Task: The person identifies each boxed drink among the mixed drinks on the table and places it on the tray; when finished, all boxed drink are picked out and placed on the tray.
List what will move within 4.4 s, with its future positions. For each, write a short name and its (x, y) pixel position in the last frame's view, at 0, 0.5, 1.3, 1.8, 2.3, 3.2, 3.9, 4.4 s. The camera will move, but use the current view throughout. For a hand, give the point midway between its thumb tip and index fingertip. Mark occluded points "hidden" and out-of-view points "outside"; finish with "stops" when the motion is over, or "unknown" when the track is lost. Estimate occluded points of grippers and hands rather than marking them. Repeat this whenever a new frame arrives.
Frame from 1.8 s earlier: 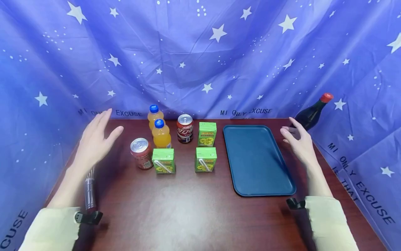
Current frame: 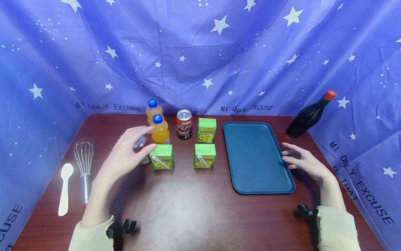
green juice box: (163, 157) (163, 157) (163, 156) (163, 156) (163, 156) (166, 154) (173, 147) (188, 132)
left hand: (156, 137) (161, 142) (164, 151) (164, 152) (165, 152) (170, 149) (178, 140) (194, 125)

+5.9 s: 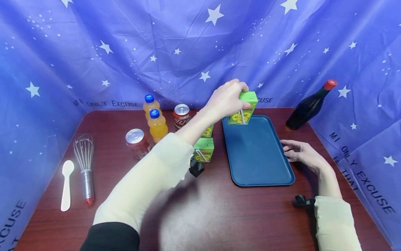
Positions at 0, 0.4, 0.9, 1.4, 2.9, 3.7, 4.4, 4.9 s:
green juice box: (243, 108) (243, 111) (243, 116) (245, 118) (239, 119) stops
left hand: (253, 98) (252, 101) (251, 108) (253, 111) (256, 102) (228, 102) (209, 126) (207, 134)

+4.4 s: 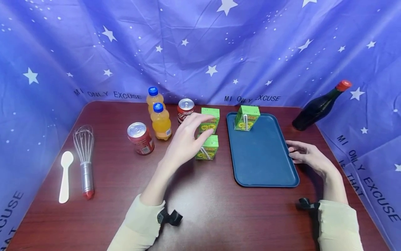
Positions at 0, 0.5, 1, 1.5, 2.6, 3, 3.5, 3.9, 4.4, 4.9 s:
green juice box: (207, 148) (207, 148) (207, 148) (207, 148) (209, 143) (208, 143) (209, 143) (211, 143) (215, 140) (229, 136)
left hand: (216, 124) (213, 133) (210, 137) (211, 140) (210, 142) (210, 142) (210, 142) (211, 142) (216, 139) (229, 133)

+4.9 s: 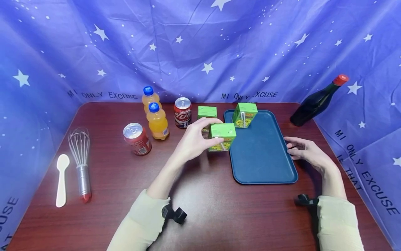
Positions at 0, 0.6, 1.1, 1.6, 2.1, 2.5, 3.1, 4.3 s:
green juice box: (222, 137) (238, 132) (243, 131) (248, 130) stops
left hand: (226, 132) (243, 126) (248, 124) (253, 123) stops

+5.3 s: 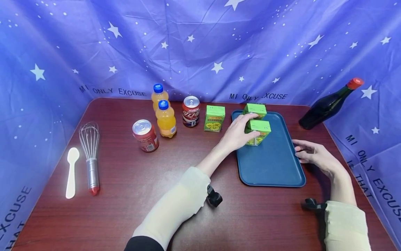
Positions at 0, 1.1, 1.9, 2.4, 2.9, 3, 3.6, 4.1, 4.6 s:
green juice box: (214, 119) (214, 119) (214, 119) (214, 119) (214, 119) (214, 119) (216, 119) (218, 119) (221, 123)
left hand: (263, 123) (232, 105) (225, 107) (224, 108) (222, 111) (222, 111) (221, 112) (223, 113) (228, 116)

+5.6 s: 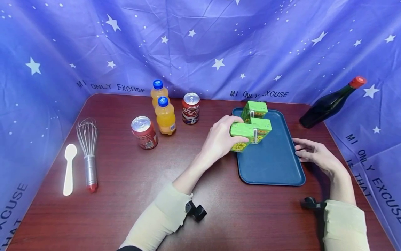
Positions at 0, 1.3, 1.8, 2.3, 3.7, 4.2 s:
green juice box: (242, 137) (261, 149) stops
left hand: (249, 131) (270, 144) (272, 146) (273, 146) (273, 145) (263, 140)

